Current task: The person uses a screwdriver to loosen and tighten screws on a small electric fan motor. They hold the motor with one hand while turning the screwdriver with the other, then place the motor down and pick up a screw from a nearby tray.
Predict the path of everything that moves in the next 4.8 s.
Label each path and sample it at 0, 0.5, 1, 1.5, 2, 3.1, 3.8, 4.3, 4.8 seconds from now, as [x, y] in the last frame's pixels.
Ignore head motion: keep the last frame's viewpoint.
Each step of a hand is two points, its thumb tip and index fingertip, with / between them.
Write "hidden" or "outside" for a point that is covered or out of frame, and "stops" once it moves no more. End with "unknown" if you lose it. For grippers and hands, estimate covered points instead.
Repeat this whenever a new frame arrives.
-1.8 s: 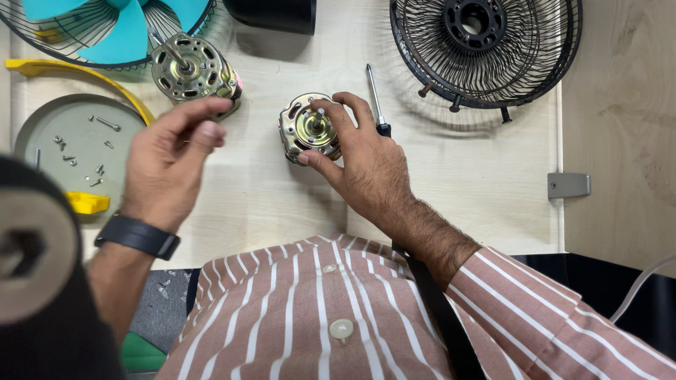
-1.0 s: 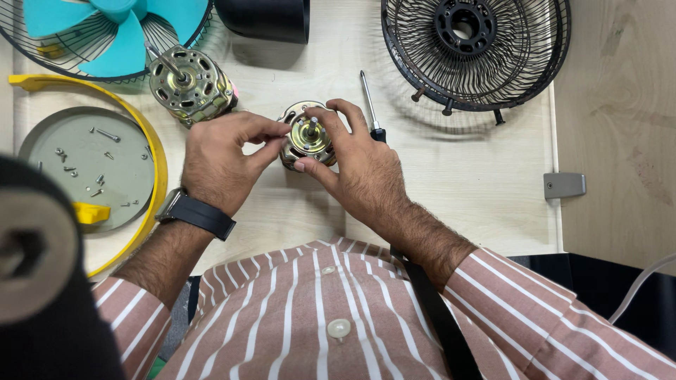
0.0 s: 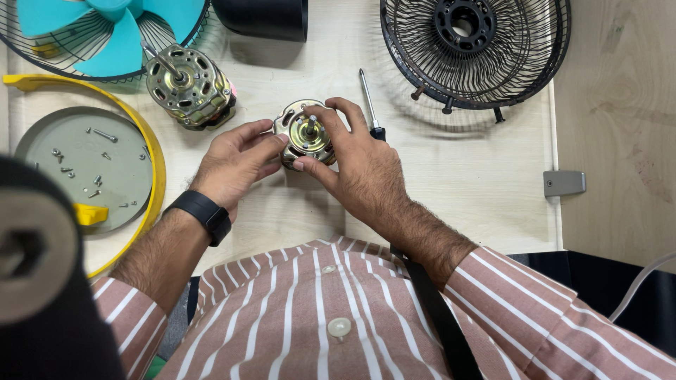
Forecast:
black-handled screwdriver: [376, 127] [376, 127] [376, 127] [370, 128] [349, 84] [394, 72] [404, 79] [407, 77] [398, 80]
left hand: [282, 139]/[273, 126] [282, 137]/[275, 127] [284, 149]/[265, 109] [293, 151]/[271, 131] [321, 159]/[303, 76] [337, 133]/[331, 108] [328, 118]/[311, 95] [323, 122]/[306, 95] [321, 120]/[304, 95]
right hand: [297, 168]/[317, 109] [296, 170]/[315, 110] [305, 182]/[340, 101] [382, 176]/[398, 149] [361, 126]/[379, 95] [378, 73]/[410, 37] [394, 70]/[469, 19] [405, 68]/[479, 20] [394, 71]/[470, 15]

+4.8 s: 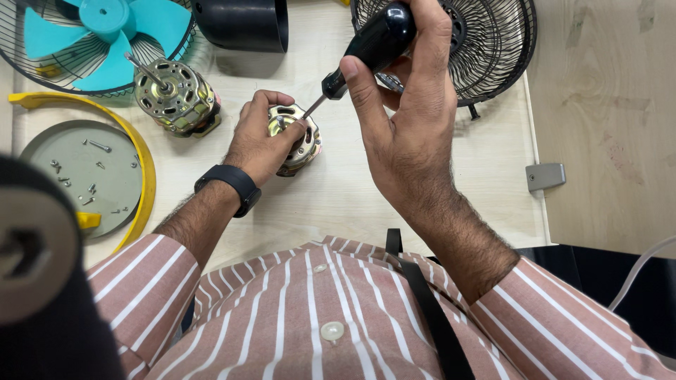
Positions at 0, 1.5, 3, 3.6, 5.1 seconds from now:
black-handled screwdriver: [350, 70] [326, 56] [293, 65] [304, 55] [298, 58]
left hand: [303, 124]/[287, 102] [307, 126]/[293, 105] [316, 130]/[305, 122] [316, 121]/[306, 113] [317, 120]/[304, 117]
right hand: [350, 65]/[408, 8] [349, 48]/outside [304, 60]/[293, 9] [313, 48]/outside [307, 52]/[292, 7]

